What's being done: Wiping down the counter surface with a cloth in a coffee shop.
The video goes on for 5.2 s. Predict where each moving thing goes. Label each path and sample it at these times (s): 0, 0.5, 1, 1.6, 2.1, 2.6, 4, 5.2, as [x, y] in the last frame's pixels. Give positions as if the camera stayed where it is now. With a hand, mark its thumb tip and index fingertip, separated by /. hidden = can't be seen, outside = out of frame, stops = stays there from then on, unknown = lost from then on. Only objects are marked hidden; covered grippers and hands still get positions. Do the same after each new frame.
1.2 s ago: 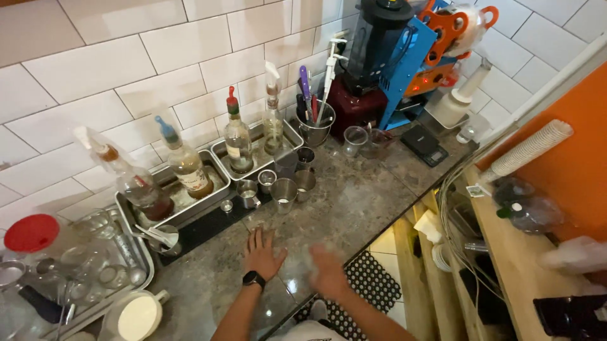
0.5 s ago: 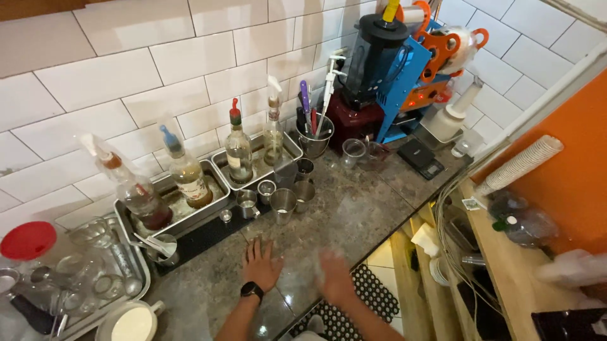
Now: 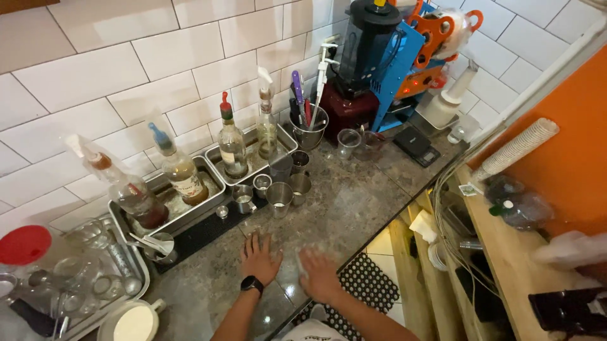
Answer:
small grey-green cleaning cloth: [311, 267] [329, 240] [346, 234] [338, 238] [320, 263] [302, 270] [318, 259] [287, 269]
right hand: [299, 276]/[300, 251] [312, 243]/[322, 221] [335, 239]/[342, 218] [328, 241]/[337, 221] [305, 273]/[306, 247] [291, 282]/[288, 257] [304, 268]/[304, 246] [276, 280]/[281, 253]

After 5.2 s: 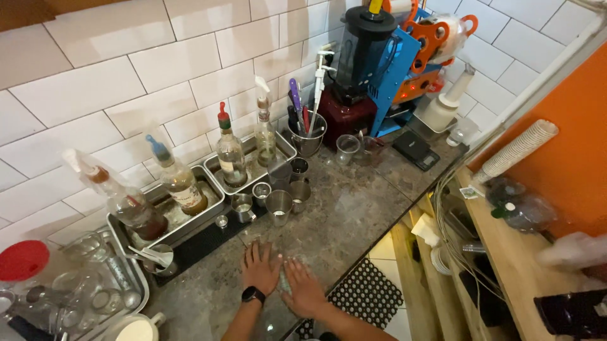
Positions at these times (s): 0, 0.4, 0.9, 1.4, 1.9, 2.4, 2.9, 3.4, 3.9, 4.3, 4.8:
small grey-green cleaning cloth: [292, 280] [300, 278] [261, 275] [281, 262] [260, 256] [261, 263] [255, 285] [282, 285] [283, 260] [265, 285] [311, 259]
left hand: [281, 259]/[267, 242] [297, 269]/[284, 251] [291, 277]/[267, 254] [308, 273]/[292, 245] [291, 260]/[270, 240] [291, 267]/[271, 244] [285, 292]/[269, 263] [305, 299]/[292, 267] [306, 272]/[293, 244] [290, 297]/[278, 267] [306, 245]/[299, 228]
right hand: [282, 292]/[287, 263] [333, 258]/[336, 244] [350, 259]/[363, 258] [348, 260]/[362, 260] [347, 260]/[360, 259] [348, 261]/[362, 259] [346, 261]/[360, 260] [346, 262]/[361, 258] [348, 263]/[362, 259] [343, 263]/[357, 264] [305, 270]/[306, 246]

